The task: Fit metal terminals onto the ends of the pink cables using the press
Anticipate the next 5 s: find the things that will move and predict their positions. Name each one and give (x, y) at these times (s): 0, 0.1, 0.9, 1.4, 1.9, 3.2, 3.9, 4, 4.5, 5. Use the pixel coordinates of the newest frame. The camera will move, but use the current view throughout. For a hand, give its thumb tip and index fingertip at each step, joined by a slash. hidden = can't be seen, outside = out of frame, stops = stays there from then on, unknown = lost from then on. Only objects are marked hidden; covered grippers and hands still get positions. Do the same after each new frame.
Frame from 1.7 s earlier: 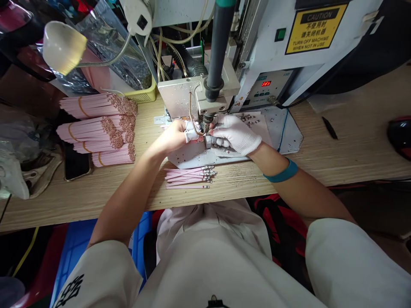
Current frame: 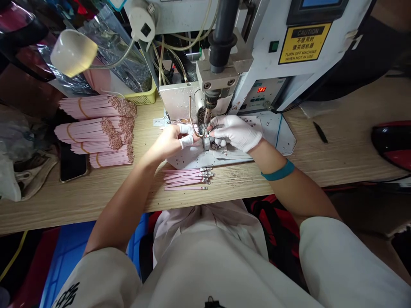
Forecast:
pink cable: hidden hidden hidden hidden (188, 142) (195, 137) (195, 135) (195, 135) (192, 144) hidden
small metal terminal: hidden hidden hidden hidden hidden (206, 135) (206, 134) (206, 135) (205, 145) hidden
left hand: (200, 141)/(196, 143) (200, 141)/(197, 142) (196, 141)/(195, 141) (197, 140)/(196, 142) (190, 150)/(191, 149) (196, 141)/(196, 142) (198, 139)/(195, 140) (199, 139)/(195, 140) (197, 148)/(196, 148) (189, 148)/(190, 150)
right hand: (207, 134)/(210, 130) (207, 135)/(209, 130) (207, 135)/(212, 129) (211, 133)/(214, 127) (224, 131)/(221, 132) (205, 135)/(209, 129) (204, 135)/(211, 129) (204, 134)/(211, 128) (220, 125)/(220, 123) (227, 141)/(227, 144)

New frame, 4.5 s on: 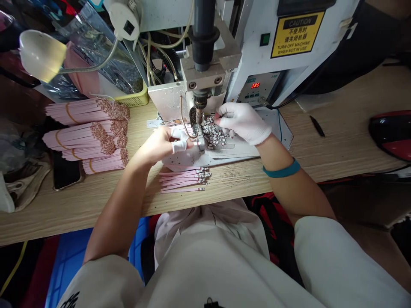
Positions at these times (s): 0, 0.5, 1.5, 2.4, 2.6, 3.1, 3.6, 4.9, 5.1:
pink cable: hidden (183, 144) (190, 137) (190, 136) (187, 146) hidden hidden hidden hidden
small metal terminal: hidden hidden (200, 134) (201, 133) (200, 147) hidden hidden hidden hidden
small metal terminal: hidden hidden hidden hidden hidden hidden (212, 129) (200, 134) (200, 134)
left hand: (191, 149)/(191, 149) (184, 149)/(185, 151) (194, 141)/(193, 142) (193, 141)/(190, 142) (191, 152)/(191, 151) (184, 146)/(185, 142) (185, 145)/(188, 146) (192, 141)/(191, 143) (193, 140)/(191, 142)
right hand: (214, 125)/(214, 122) (223, 141)/(222, 144) (201, 134)/(202, 130) (201, 135)/(204, 128) (217, 120)/(216, 117) (218, 128)/(213, 129) (211, 130)/(213, 130) (202, 135)/(203, 130) (202, 135)/(203, 129)

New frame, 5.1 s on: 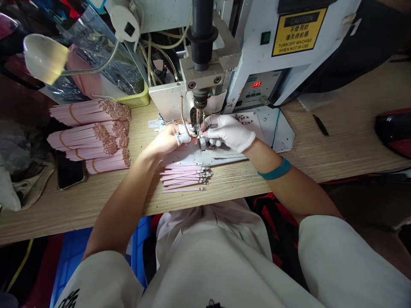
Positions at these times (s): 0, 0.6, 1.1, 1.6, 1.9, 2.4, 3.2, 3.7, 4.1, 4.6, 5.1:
pink cable: hidden hidden hidden hidden hidden hidden hidden hidden (183, 146) (187, 143) (188, 136)
left hand: (194, 140)/(191, 142) (195, 139)/(193, 142) (193, 141)/(193, 141) (193, 141)/(192, 140) (195, 140)/(193, 139) (194, 141)/(194, 140) (182, 146)/(182, 149) (182, 153)/(180, 155) (182, 148)/(180, 151) (194, 145)/(186, 150) (192, 141)/(188, 143)
right hand: (203, 134)/(204, 129) (203, 135)/(205, 129) (203, 135)/(206, 128) (203, 134)/(206, 128) (203, 135)/(206, 127) (203, 136)/(206, 127) (217, 132)/(216, 131) (219, 132)/(212, 132) (220, 125)/(215, 127) (215, 131)/(210, 131) (215, 137)/(212, 135)

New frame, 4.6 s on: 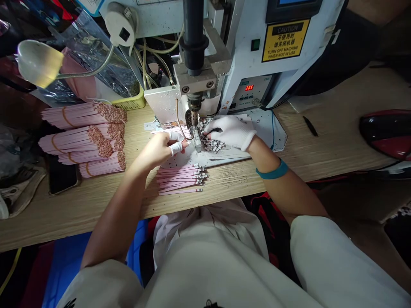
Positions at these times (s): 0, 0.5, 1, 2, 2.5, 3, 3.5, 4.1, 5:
pink cable: (183, 145) (184, 138) (184, 138) (184, 138) (185, 138) (186, 136) (177, 159) (178, 171) (178, 171)
small metal terminal: hidden hidden (208, 133) (198, 136) (198, 136) (198, 135) (193, 158) stops
left hand: (190, 146)/(182, 151) (188, 143)/(184, 144) (191, 143)/(184, 146) (192, 144)/(187, 144) (191, 143)/(188, 143) (191, 142)/(188, 143) (186, 159)/(188, 157) (178, 141)/(180, 139) (186, 141)/(186, 143)
right hand: (211, 133)/(205, 133) (210, 139)/(207, 137) (206, 136)/(209, 135) (197, 138)/(200, 131) (197, 138)/(200, 131) (197, 138)/(200, 131) (215, 125)/(214, 125) (205, 131)/(200, 132) (200, 136)/(199, 131)

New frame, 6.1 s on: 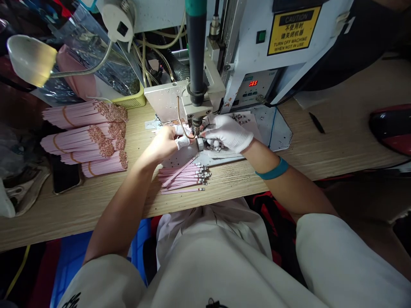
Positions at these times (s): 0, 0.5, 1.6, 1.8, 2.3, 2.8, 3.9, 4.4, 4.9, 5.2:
pink cable: (188, 137) (188, 136) (187, 135) (187, 135) (183, 163) hidden hidden hidden hidden hidden
small metal terminal: (200, 134) (199, 133) (200, 133) (200, 133) (200, 160) hidden hidden hidden hidden hidden
left hand: (194, 142)/(192, 143) (192, 142)/(191, 142) (194, 141)/(190, 142) (194, 142)/(190, 142) (179, 168)/(186, 165) (180, 146)/(182, 145) (190, 141)/(188, 143) stops
right hand: (199, 136)/(201, 130) (199, 136)/(203, 127) (201, 135)/(204, 128) (201, 135)/(203, 127) (214, 132)/(210, 133) (207, 133)/(202, 132) (202, 135)/(202, 128) stops

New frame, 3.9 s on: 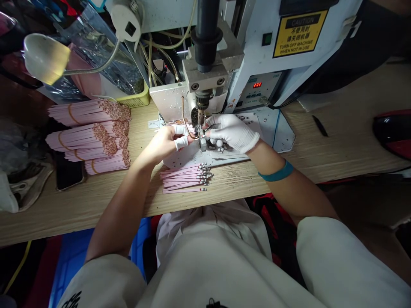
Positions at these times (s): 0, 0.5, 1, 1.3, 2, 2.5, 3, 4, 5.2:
pink cable: hidden hidden hidden hidden hidden (186, 139) (185, 142) (183, 139) (178, 152)
left hand: (193, 141)/(191, 143) (196, 143)/(193, 143) (194, 143)/(195, 142) (195, 141)/(193, 143) (179, 138)/(184, 138) (179, 147)/(186, 146) (174, 147)/(182, 148) (179, 141)/(178, 143) (157, 144)/(155, 147)
right hand: (205, 135)/(205, 128) (202, 135)/(204, 129) (202, 136)/(205, 129) (202, 135)/(203, 128) (212, 124)/(206, 122) (212, 129)/(207, 129) (218, 125)/(211, 126) (214, 144)/(209, 143) (183, 161)/(179, 158)

